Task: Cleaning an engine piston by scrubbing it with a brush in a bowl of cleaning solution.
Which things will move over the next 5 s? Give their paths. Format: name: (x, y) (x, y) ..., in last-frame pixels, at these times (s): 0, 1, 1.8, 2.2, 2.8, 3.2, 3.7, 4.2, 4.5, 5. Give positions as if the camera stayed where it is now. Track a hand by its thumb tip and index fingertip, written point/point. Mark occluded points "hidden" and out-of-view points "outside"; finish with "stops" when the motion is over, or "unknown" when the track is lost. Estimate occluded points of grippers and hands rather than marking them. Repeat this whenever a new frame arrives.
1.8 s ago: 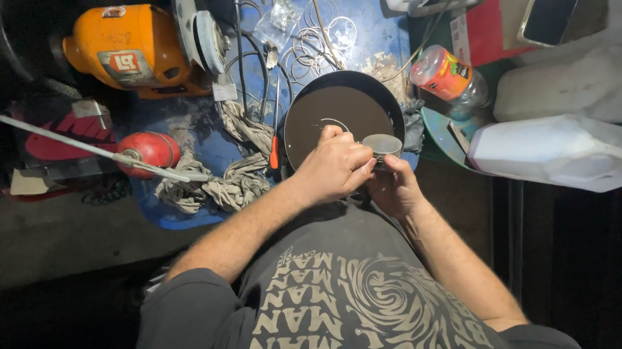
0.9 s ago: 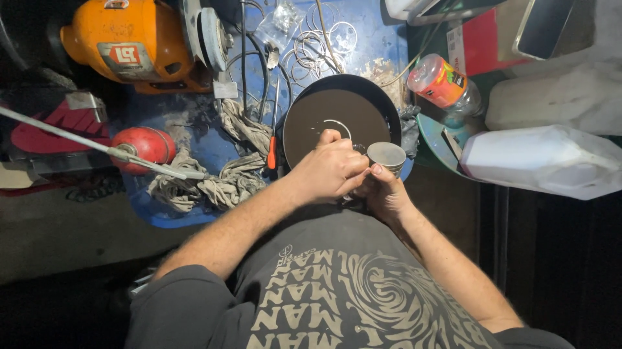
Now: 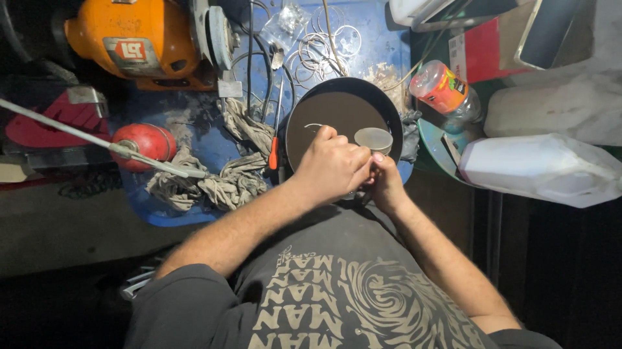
metal piston with connecting rod: (373, 146) (396, 158) (421, 162) (423, 165) (401, 160) (392, 157) (392, 156) (394, 161) (400, 164) (382, 155)
thin curved piston ring piece: (317, 125) (309, 120) (300, 114) (304, 115) (328, 120) (345, 130) (347, 128) (366, 128) (364, 128) (333, 125)
left hand: (375, 162)/(357, 164) (366, 162)/(348, 167) (322, 147)/(319, 151) (329, 157)/(322, 155) (365, 169)/(352, 166) (395, 173)/(375, 177) (395, 170)/(378, 175) (398, 175)/(380, 182) (390, 178)/(378, 181) (380, 169)/(363, 173)
right hand: (377, 154)/(363, 173) (397, 164)/(393, 180) (430, 171)/(410, 185) (431, 173)/(417, 190) (419, 172)/(387, 169) (403, 166)/(377, 178) (404, 166)/(380, 183) (401, 164)/(376, 174) (396, 169)/(379, 178) (393, 161)/(363, 171)

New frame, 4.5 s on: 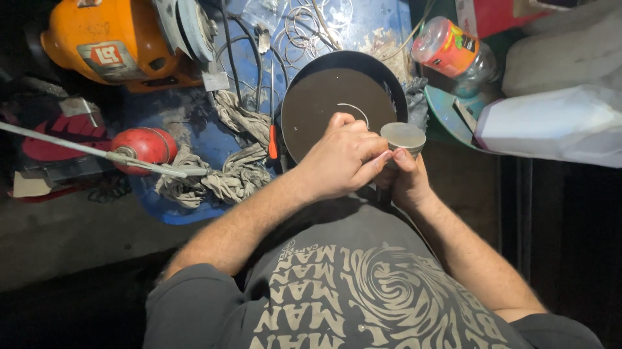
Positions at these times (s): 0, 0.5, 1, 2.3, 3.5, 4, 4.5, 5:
metal piston with connecting rod: (401, 141) (381, 134) (382, 134) (382, 140) (391, 140) (393, 144) (394, 142) (392, 138)
thin curved piston ring piece: (356, 108) (324, 108) (323, 120) (318, 125) (319, 125) (327, 116) (302, 101) (298, 92)
left hand: (388, 159)/(377, 163) (378, 150)/(362, 155) (389, 152)/(371, 159) (384, 162)/(364, 168) (383, 164)/(370, 167) (374, 164)/(362, 165) (359, 137)/(351, 138) (353, 143)/(347, 140)
right hand: (397, 147)/(381, 158) (393, 139)/(363, 153) (397, 139)/(371, 157) (391, 149)/(372, 164) (392, 151)/(378, 151) (384, 154)/(376, 167) (387, 147)/(381, 166) (394, 144)/(387, 166)

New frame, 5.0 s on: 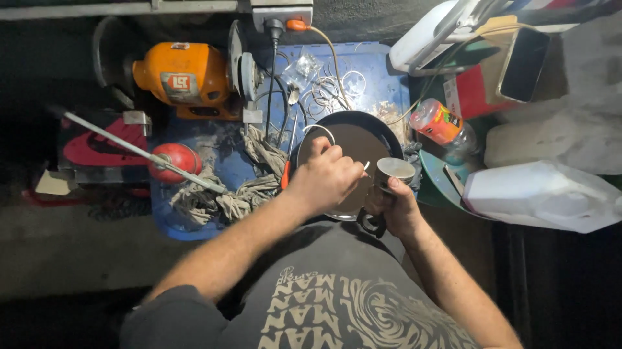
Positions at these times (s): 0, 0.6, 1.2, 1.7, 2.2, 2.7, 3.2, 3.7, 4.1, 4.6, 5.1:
metal piston with connecting rod: (392, 176) (396, 184) (397, 180) (424, 164) (380, 199) (423, 251) (395, 167) (385, 167) stops
thin curved piston ring piece: (322, 128) (314, 132) (311, 148) hidden hidden hidden hidden hidden hidden hidden (334, 152)
left hand: (359, 174)/(355, 171) (343, 164)/(339, 168) (337, 171)/(337, 172) (359, 170)/(361, 169) (330, 220)/(330, 216) (363, 241)/(365, 239) (384, 180)/(372, 158) (378, 179)/(375, 153) (376, 157)/(373, 158) stops
right hand: (393, 180)/(385, 201) (399, 183)/(380, 197) (395, 179)/(380, 195) (411, 168)/(395, 196) (376, 201)/(358, 208) (405, 209)/(390, 202) (417, 156)/(390, 179) (402, 164)/(379, 180) (400, 163)/(384, 173) (392, 163)/(382, 176) (388, 162)/(375, 176)

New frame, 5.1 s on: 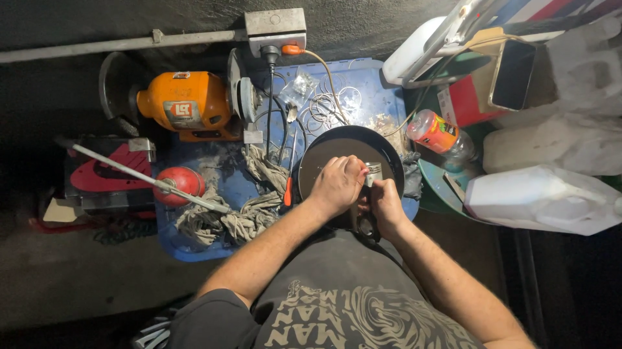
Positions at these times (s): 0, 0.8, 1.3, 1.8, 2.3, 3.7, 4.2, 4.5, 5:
metal piston with connecting rod: (372, 176) (376, 180) (375, 184) (377, 184) (375, 183) (366, 186) (363, 185) (365, 185) (367, 189)
thin curved piston ring piece: (322, 169) (323, 168) (324, 167) (325, 172) (325, 175) (320, 162) (325, 164) (331, 160) (339, 160)
left hand: (368, 172)/(360, 170) (371, 184)/(362, 186) (373, 191)/(363, 191) (378, 191)/(366, 193) (381, 193)/(367, 198) (365, 198)/(362, 175) (362, 188)/(355, 187) (366, 189)/(355, 190) (370, 200)/(355, 200)
right hand: (376, 174)/(365, 189) (376, 172)/(360, 187) (377, 180)/(356, 195) (380, 184)/(356, 195) (382, 185)/(361, 196) (377, 176)/(356, 181) (372, 180)/(363, 189) (370, 188)/(360, 196) (368, 196)/(366, 192)

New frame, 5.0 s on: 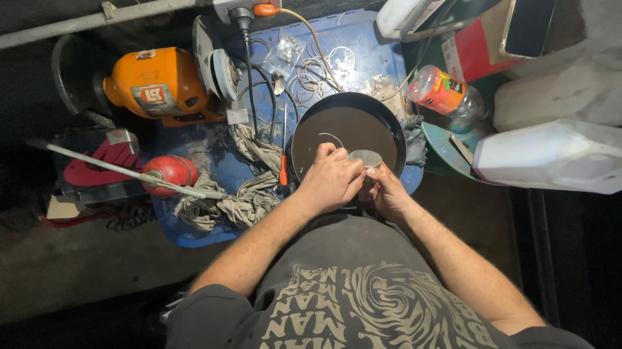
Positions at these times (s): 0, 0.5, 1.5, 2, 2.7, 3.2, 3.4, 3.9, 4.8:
metal piston with connecting rod: (366, 163) (366, 164) (376, 167) (373, 163) (379, 172) (380, 165) (399, 167) (407, 167) (406, 162)
thin curved piston ring piece: (332, 136) (327, 142) (328, 135) (331, 141) (329, 142) (325, 138) (293, 124) (305, 122) (321, 123)
left hand: (368, 177)/(353, 176) (362, 179)/(354, 179) (358, 182)/(358, 177) (364, 183)/(362, 179) (354, 191)/(358, 183) (361, 186)/(359, 185) (330, 169)/(333, 168) (334, 158)/(335, 158) (361, 169)/(355, 171)
right hand: (368, 171)/(365, 165) (366, 171)/(365, 165) (367, 173)/(363, 171) (373, 170)/(369, 162) (368, 177)/(368, 175) (376, 179)/(379, 156) (402, 178)/(393, 153) (417, 178)/(391, 151) (413, 168)/(392, 159)

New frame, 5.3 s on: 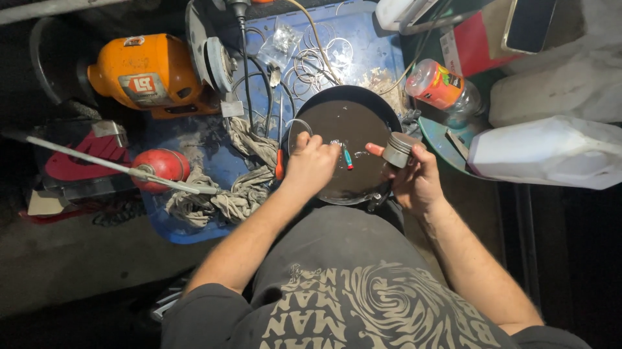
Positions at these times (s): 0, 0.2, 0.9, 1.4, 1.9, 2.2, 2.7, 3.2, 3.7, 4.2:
metal piston with connecting rod: (399, 153) (381, 158) (379, 157) (378, 154) (382, 159) (387, 161) (381, 163) (385, 163) (397, 160) (403, 159)
thin curved piston ring piece: (301, 121) (297, 128) (336, 126) (337, 127) (337, 130) (330, 131) (328, 134) (345, 135) (301, 115) (304, 115)
left hand: (332, 152)/(332, 155) (324, 151)/(323, 157) (374, 168)/(362, 168) (375, 168)/(364, 168) (377, 173)/(362, 175) (374, 174)/(360, 175) (366, 174)/(358, 175) (375, 185)/(369, 183) (343, 157)/(340, 153) (328, 148)/(328, 149)
right hand: (419, 143)/(391, 142) (398, 147)/(373, 149) (392, 159)/(375, 155) (387, 158)/(378, 153) (377, 165)/(373, 152) (374, 163)/(380, 168) (383, 165)/(374, 150) (387, 166)/(372, 161) (384, 167)/(382, 164) (416, 152)/(387, 145)

